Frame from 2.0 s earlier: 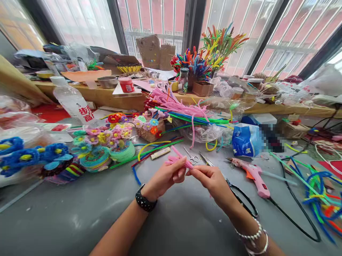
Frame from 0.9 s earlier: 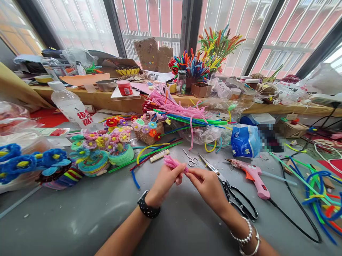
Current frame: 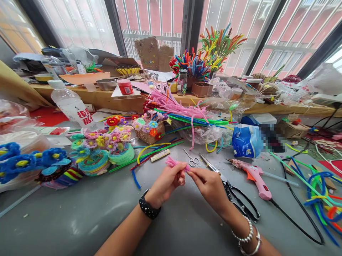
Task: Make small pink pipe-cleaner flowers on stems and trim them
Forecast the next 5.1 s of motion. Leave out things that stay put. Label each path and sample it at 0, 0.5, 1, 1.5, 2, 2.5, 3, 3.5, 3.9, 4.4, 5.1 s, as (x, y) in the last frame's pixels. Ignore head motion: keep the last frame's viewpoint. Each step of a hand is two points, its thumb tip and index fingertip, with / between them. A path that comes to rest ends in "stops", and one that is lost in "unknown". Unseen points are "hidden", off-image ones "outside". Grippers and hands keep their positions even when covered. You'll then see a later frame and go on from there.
pink pipe-cleaner flower with stem: (176, 165) (183, 172) (182, 166) (184, 167) (181, 162) (191, 167) (196, 168) (197, 171) (189, 163) (182, 168) (201, 168)
left hand: (187, 163)/(186, 172) (195, 183)/(198, 182) (195, 173)/(189, 182) (195, 175)/(188, 185) (192, 166)/(187, 177) (196, 170)/(195, 182) (197, 175)/(195, 185) (194, 174)/(195, 190) (192, 167)/(191, 167) (186, 160)/(190, 167) (196, 173)/(198, 184)
right hand: (190, 174)/(184, 176) (194, 183)/(192, 194) (191, 181)/(189, 185) (190, 184)/(194, 189) (189, 178)/(188, 183) (198, 169)/(194, 173) (201, 165)/(202, 176) (197, 163)/(192, 170) (198, 167)/(193, 165) (194, 170)/(189, 175) (209, 159)/(203, 162)

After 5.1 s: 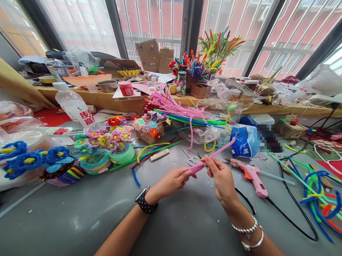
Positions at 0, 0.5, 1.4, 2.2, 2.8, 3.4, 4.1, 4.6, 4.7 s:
pink pipe-cleaner flower with stem: (199, 166) (198, 165) (185, 151) (176, 141) (175, 139) (175, 140) (185, 147) stops
large black-handled scissors: (235, 190) (235, 190) (235, 190) (230, 184) (224, 190) (197, 186) (194, 187) (190, 187) (189, 187)
left hand: (194, 171)/(196, 182) (191, 171)/(193, 179) (178, 158)/(179, 158) (166, 149)/(167, 148) (166, 149)/(166, 148) (165, 149)/(163, 150) (174, 154)/(170, 156) stops
right hand: (206, 158)/(200, 161) (207, 157)/(202, 159) (225, 170)/(224, 167) (237, 193)/(243, 204) (233, 210)/(223, 208) (207, 214)/(201, 208) (207, 218)/(196, 206) (201, 211)/(197, 209) (201, 211)/(196, 209)

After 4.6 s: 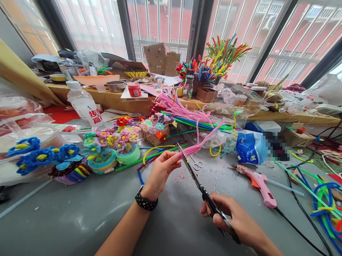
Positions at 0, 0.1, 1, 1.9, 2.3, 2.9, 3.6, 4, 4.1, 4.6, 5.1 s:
pink pipe-cleaner flower with stem: (192, 149) (193, 151) (195, 154) (195, 156) (197, 157) (194, 156) (192, 153) (193, 154) (194, 153) (201, 153) (201, 152)
large black-handled scissors: (205, 193) (204, 193) (202, 190) (203, 189) (203, 188) (200, 188) (194, 184) (196, 182) (197, 182) (200, 179) (199, 177)
left hand: (180, 156)/(177, 158) (181, 157)/(178, 158) (183, 160)/(178, 163) (184, 161)/(180, 164) (186, 163)/(181, 166) (184, 161)/(180, 164) (180, 155)/(178, 157) (182, 155)/(180, 157) (184, 154)/(182, 156) (188, 151)/(186, 154) (190, 148)/(188, 158)
right hand: (212, 218)/(205, 216) (212, 218)/(204, 216) (200, 213)/(204, 208) (201, 210)/(206, 207) (207, 215)/(208, 206) (199, 210)/(203, 206) (192, 208)/(193, 200) (194, 197)/(197, 199) (194, 195)/(197, 198) (196, 187)/(197, 194) (198, 188)/(196, 192)

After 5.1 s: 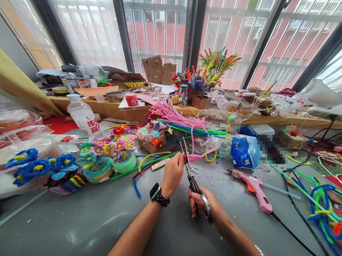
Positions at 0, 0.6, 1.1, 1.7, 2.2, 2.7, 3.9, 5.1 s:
pink pipe-cleaner flower with stem: (196, 157) (194, 156) (192, 154) (190, 155) (190, 153) (190, 155) stops
left hand: (184, 154)/(183, 164) (182, 154)/(183, 163) (179, 152)/(178, 163) (176, 151)/(175, 164) (176, 154)/(176, 166) (175, 154)/(176, 166) (180, 155)/(179, 166) (182, 155)/(180, 166)
right hand: (192, 194)/(191, 198) (189, 195)/(193, 199) (191, 199)/(193, 197) (195, 200)/(191, 201) (201, 206)/(188, 199) (196, 204)/(191, 200) (193, 201)/(193, 205) (196, 198)/(194, 200)

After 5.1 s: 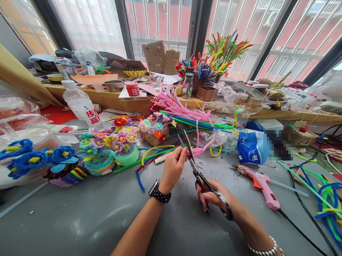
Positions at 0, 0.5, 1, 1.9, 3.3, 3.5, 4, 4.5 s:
pink pipe-cleaner flower with stem: (198, 151) (192, 152) (192, 149) (198, 151) (197, 151) (197, 150) (200, 159) (200, 159)
large black-handled scissors: (198, 177) (200, 177) (200, 176) (204, 180) (203, 181) (202, 181) (210, 179) (230, 197)
left hand: (187, 149)/(185, 161) (186, 149)/(183, 160) (184, 148)/(181, 159) (186, 148)/(183, 160) (187, 148)/(184, 159) (187, 147)/(184, 158) (182, 145)/(182, 155) (184, 153)/(184, 151)
right hand: (204, 194)/(200, 195) (214, 197)/(201, 192) (229, 207)/(202, 200) (214, 202)/(204, 201) (203, 197)/(200, 199) (200, 198)/(199, 200) (204, 187)/(206, 194) (240, 222)/(235, 210)

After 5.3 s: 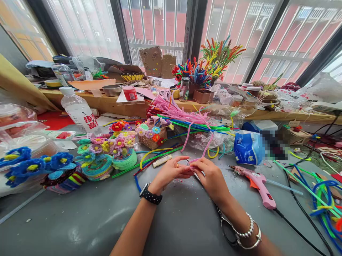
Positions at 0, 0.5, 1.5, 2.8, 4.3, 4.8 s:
pink pipe-cleaner flower with stem: (198, 161) (198, 161) (199, 162) (170, 145) (193, 155) (183, 154)
large black-handled scissors: (216, 204) (216, 204) (216, 204) (212, 193) (225, 210) (225, 210)
pink pipe-cleaner offcuts: (190, 168) (274, 149) hidden hidden hidden hidden
left hand: (193, 167)/(190, 159) (189, 164)/(186, 161) (195, 164)/(198, 160) (169, 143)/(172, 143) (196, 157)/(198, 157) (183, 148)/(184, 149)
right hand: (193, 168)/(188, 169) (271, 148)/(271, 148) (206, 162)/(207, 167) (203, 184)/(205, 183) (200, 156)/(199, 159) (198, 162)/(199, 167)

